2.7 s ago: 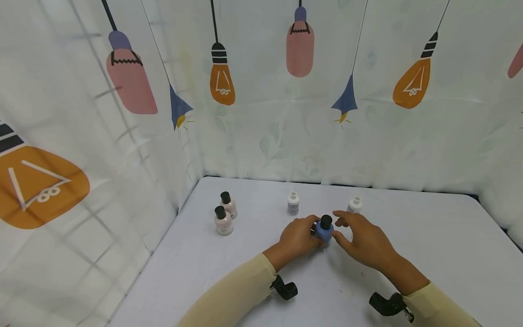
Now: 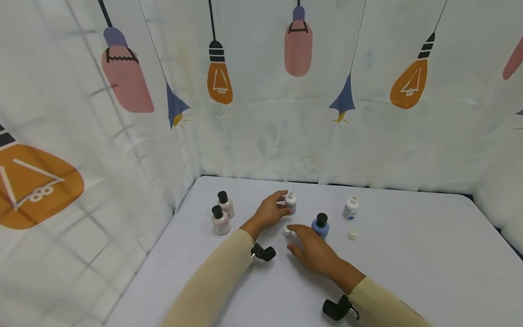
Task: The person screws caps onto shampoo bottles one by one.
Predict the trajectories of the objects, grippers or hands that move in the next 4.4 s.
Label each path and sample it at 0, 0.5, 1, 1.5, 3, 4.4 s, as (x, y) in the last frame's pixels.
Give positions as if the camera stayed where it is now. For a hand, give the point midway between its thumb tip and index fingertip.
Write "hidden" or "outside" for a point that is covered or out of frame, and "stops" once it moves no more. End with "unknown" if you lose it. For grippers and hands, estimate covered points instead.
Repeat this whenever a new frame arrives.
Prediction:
small white shampoo bottle: (291, 203) (291, 202) (289, 203) (288, 206) (286, 231) (286, 232)
small white screw cap: (288, 232) (288, 232) (287, 231) (286, 232) (299, 231) (295, 222)
left hand: (283, 202) (284, 201) (283, 204) (280, 208) (278, 236) (278, 236)
right hand: (280, 240) (278, 233) (278, 233) (278, 235) (291, 235) (286, 224)

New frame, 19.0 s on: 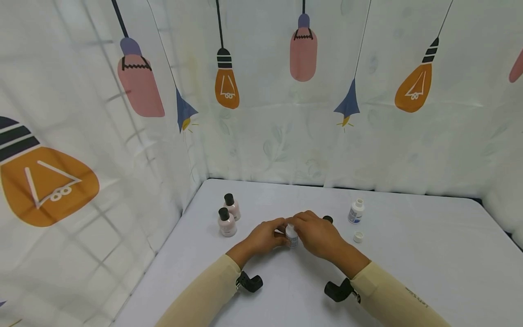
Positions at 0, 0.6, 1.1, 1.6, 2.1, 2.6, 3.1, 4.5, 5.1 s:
small white shampoo bottle: (292, 236) (292, 236) (292, 236) (292, 236) (292, 235) (287, 231) (281, 229) stops
small white screw cap: (290, 226) (290, 226) (291, 225) (290, 226) (291, 225) (287, 220) (281, 216) hidden hidden
left hand: (284, 238) (284, 234) (282, 240) (284, 238) (284, 239) (280, 233) (273, 229) (298, 209) (321, 208)
right hand: (284, 229) (285, 229) (284, 228) (284, 230) (284, 228) (293, 229) (305, 229) (349, 233) (357, 237)

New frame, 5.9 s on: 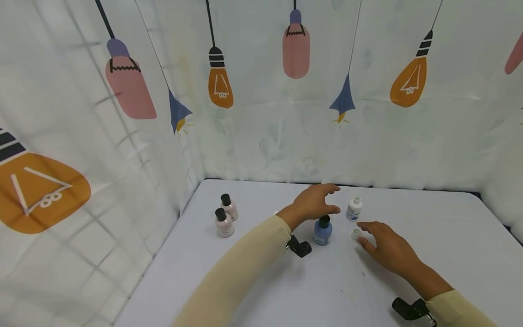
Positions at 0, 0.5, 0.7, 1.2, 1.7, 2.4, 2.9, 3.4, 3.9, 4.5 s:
white shampoo bottle with blue label: (354, 209) (354, 209) (354, 209) (354, 208) (354, 208) (354, 209) (352, 202) (349, 198) (335, 200) (320, 212)
left hand: (335, 201) (345, 203) (346, 203) (347, 205) (349, 205) (350, 209) (349, 202) (346, 200) (331, 200) (315, 211)

